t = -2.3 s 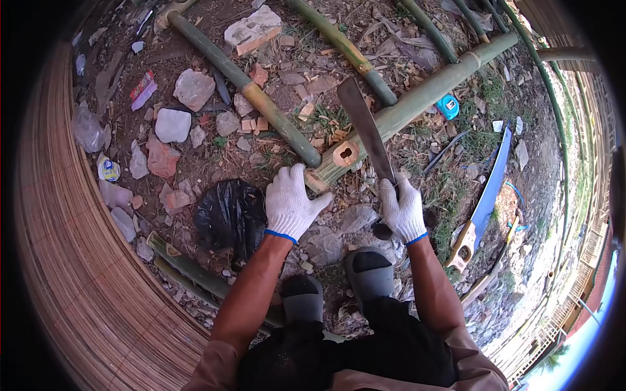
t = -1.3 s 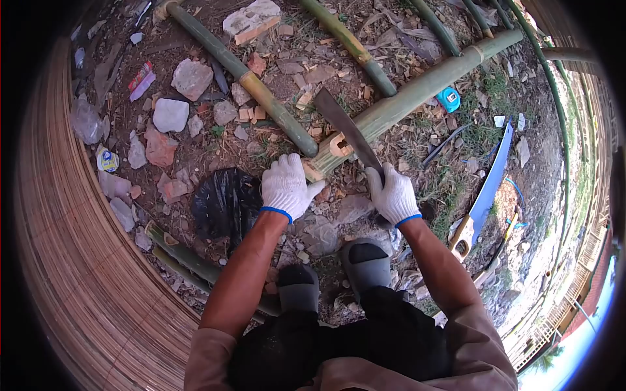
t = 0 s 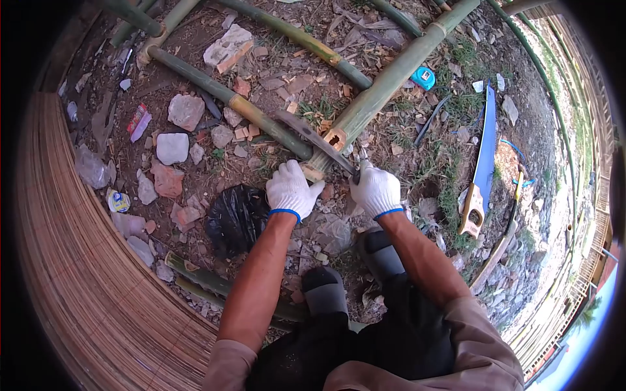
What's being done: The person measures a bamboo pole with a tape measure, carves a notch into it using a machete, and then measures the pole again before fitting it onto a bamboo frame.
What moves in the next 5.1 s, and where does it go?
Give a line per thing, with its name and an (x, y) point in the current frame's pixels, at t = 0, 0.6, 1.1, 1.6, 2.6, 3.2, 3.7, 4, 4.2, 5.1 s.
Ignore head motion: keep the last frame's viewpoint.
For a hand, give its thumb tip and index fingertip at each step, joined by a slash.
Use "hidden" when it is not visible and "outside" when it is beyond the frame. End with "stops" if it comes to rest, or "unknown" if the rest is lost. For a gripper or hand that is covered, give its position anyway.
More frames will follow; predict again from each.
machete with black handle: (328, 150) (334, 153) (318, 170) (320, 170) (397, 141) (352, 124) (334, 135) (340, 134) (356, 110) (343, 136)
right hand: (345, 182)/(359, 175) (360, 182)/(371, 177) (358, 192)/(366, 186) (363, 193)/(365, 185) (393, 179)/(411, 177) (372, 155)/(377, 154) (354, 155)/(366, 159) (361, 154)/(371, 157) (366, 148)/(378, 154) (365, 149)/(376, 154)

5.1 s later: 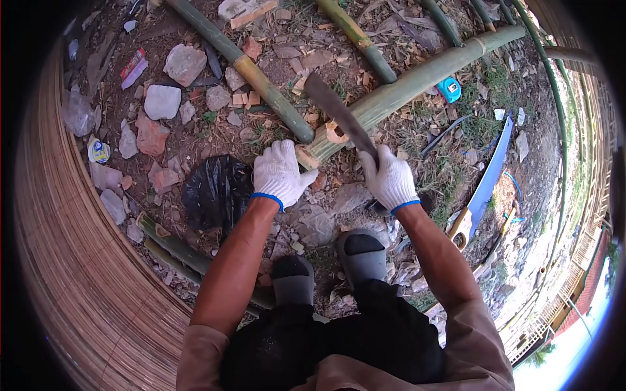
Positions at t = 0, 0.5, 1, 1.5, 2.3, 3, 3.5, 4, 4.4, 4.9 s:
machete with black handle: (352, 128) (378, 99) (379, 108) (344, 146) (305, 149) (338, 141) (323, 141) (342, 143) (344, 144) (317, 136)
right hand: (373, 149)/(383, 157) (380, 146)/(390, 156) (378, 153)/(388, 159) (360, 184)/(369, 172) (344, 179)/(358, 181) (354, 179)/(366, 179) (347, 180)/(357, 179) (355, 184)/(367, 180) (360, 182)/(374, 185) (348, 183)/(360, 181)

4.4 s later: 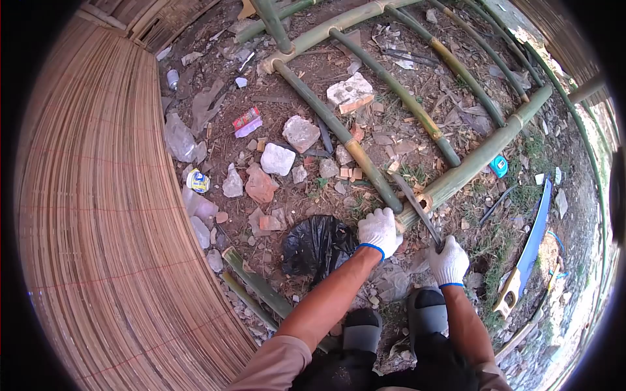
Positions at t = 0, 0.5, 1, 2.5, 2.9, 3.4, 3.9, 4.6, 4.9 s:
machete with black handle: (423, 215) (401, 208) (408, 209) (438, 207) (425, 202) (426, 203) (437, 190) (402, 210) (467, 195)
right hand: (433, 245)/(443, 247) (426, 243)/(434, 243) (430, 238)/(439, 240) (447, 235)/(451, 231) (444, 220)/(449, 223) (444, 220)/(449, 225) (440, 220)/(446, 226) (432, 246)/(433, 218) (463, 234)/(481, 211)

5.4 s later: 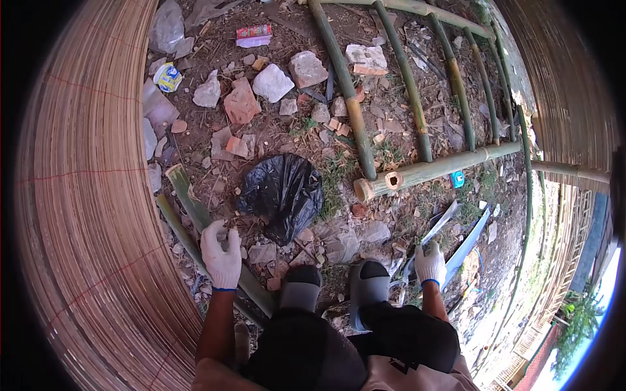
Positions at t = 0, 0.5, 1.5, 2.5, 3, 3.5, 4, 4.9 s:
machete with black handle: (435, 230) (431, 231) (431, 231) (431, 231) (427, 230) (443, 254) (481, 282) (476, 271)
long thin green bamboo pole: (529, 186) (529, 186) (529, 186) (529, 186) (529, 186) (529, 186) (529, 186) (550, 178)
left hand: (236, 232)/(223, 223) (231, 231)/(224, 224) (237, 236)/(223, 233) (273, 226)/(255, 220) (268, 193)/(251, 180) (261, 197)/(248, 183) (421, 129)/(420, 114) (477, 175)/(474, 146)
right hand: (420, 247)/(433, 243) (377, 203)/(385, 176) (378, 196)/(390, 178) (451, 254)/(458, 251) (417, 248)/(424, 251) (435, 277)/(440, 279) (473, 286)/(472, 294) (526, 172)/(531, 169)

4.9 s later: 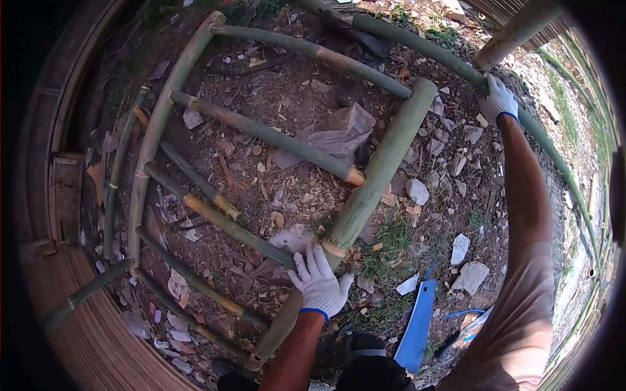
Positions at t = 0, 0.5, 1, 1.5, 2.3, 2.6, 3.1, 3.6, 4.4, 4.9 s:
long thin green bamboo pole: (536, 132) (539, 157) (532, 146) (499, 262) (368, 390) outside (347, 378) (368, 362) (389, 386) (364, 384)
left hand: (350, 277)/(313, 246) (350, 278)/(314, 247) (348, 277)/(313, 245) (342, 278)/(309, 249) (223, 306)/(221, 297) (216, 319)/(214, 302) (150, 334)/(147, 321) (182, 362)/(174, 351) (204, 333)/(207, 328) (178, 326)/(178, 317)
right hand: (486, 96)/(491, 77) (491, 119)/(494, 107) (477, 114)/(485, 97) (455, 241)/(463, 228) (328, 381)/(348, 371) outside (316, 380)/(322, 374) (327, 359)/(334, 354) (313, 381)/(318, 377) (284, 379)/(288, 375)

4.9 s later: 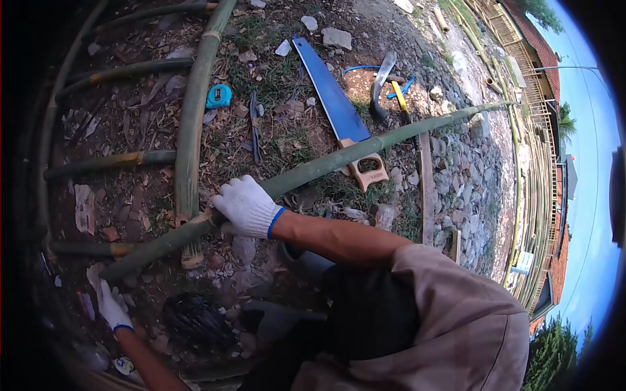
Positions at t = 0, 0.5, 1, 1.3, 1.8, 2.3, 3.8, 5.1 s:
long thin green bamboo pole: (328, 163) (332, 160) (340, 157) (312, 169) (245, 207) (228, 224) (228, 224) (201, 215)
turquoise tape measure: (219, 96) (219, 96) (219, 96) (219, 96) (219, 96) (219, 98) (202, 262) (190, 255)
left hand: (100, 281)/(100, 279) (105, 282)/(105, 281) (102, 291)/(102, 291) (103, 293)/(103, 294) (103, 309)/(112, 315) (109, 325)/(111, 329) (186, 272)/(174, 263) (101, 306)/(98, 302)
right hand: (229, 224)/(228, 207) (354, 161)/(361, 154) (379, 155)/(384, 152) (352, 168)/(345, 143) (269, 220)/(265, 193) (223, 118)/(214, 89) (199, 290)/(163, 254) (182, 284)/(184, 275)

